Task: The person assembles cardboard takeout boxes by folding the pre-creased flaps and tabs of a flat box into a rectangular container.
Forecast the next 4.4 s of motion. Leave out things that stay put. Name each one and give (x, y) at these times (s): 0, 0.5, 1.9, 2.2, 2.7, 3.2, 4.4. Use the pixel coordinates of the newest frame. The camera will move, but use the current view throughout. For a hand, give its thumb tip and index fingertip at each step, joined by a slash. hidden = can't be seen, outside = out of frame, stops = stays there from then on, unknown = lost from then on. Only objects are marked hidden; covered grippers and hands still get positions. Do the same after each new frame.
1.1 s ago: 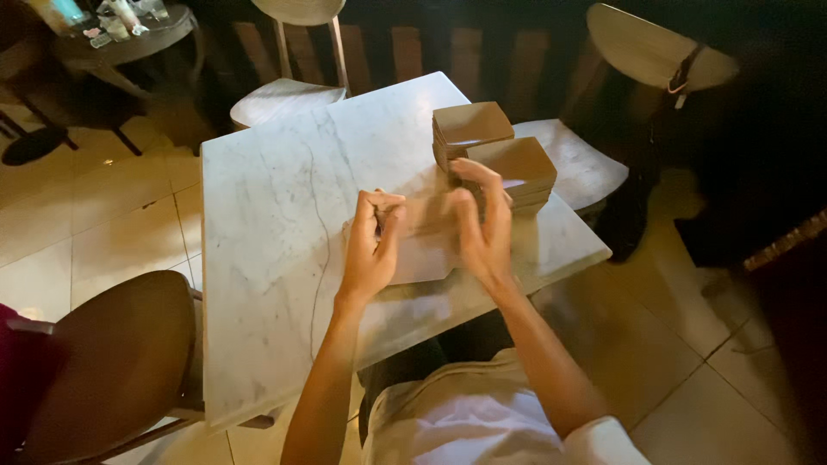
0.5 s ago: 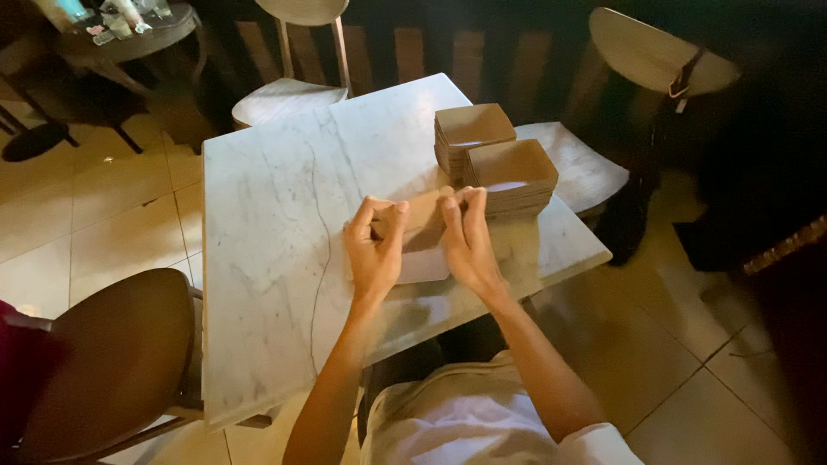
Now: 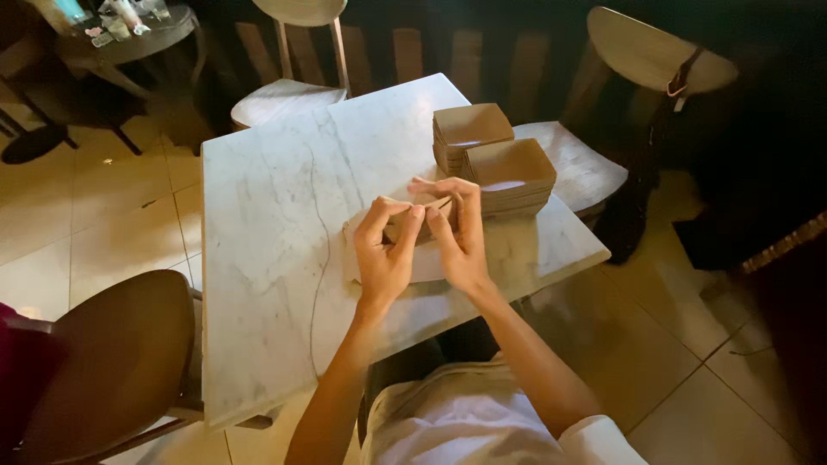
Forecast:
brown cardboard takeout box: (419, 217) (419, 220) (401, 212) (413, 218) (419, 213) (415, 220) (418, 227)
left hand: (418, 206)/(418, 214) (414, 210)/(416, 223) (332, 210)/(346, 216) (343, 210)/(348, 190) (395, 210)/(397, 218) (401, 213)/(399, 215) (413, 227)/(405, 214)
right hand: (429, 207)/(437, 194) (429, 215)/(427, 180) (448, 224)/(451, 174) (448, 227)/(452, 192) (431, 219)/(430, 201) (422, 225)/(426, 216) (426, 223)/(427, 213)

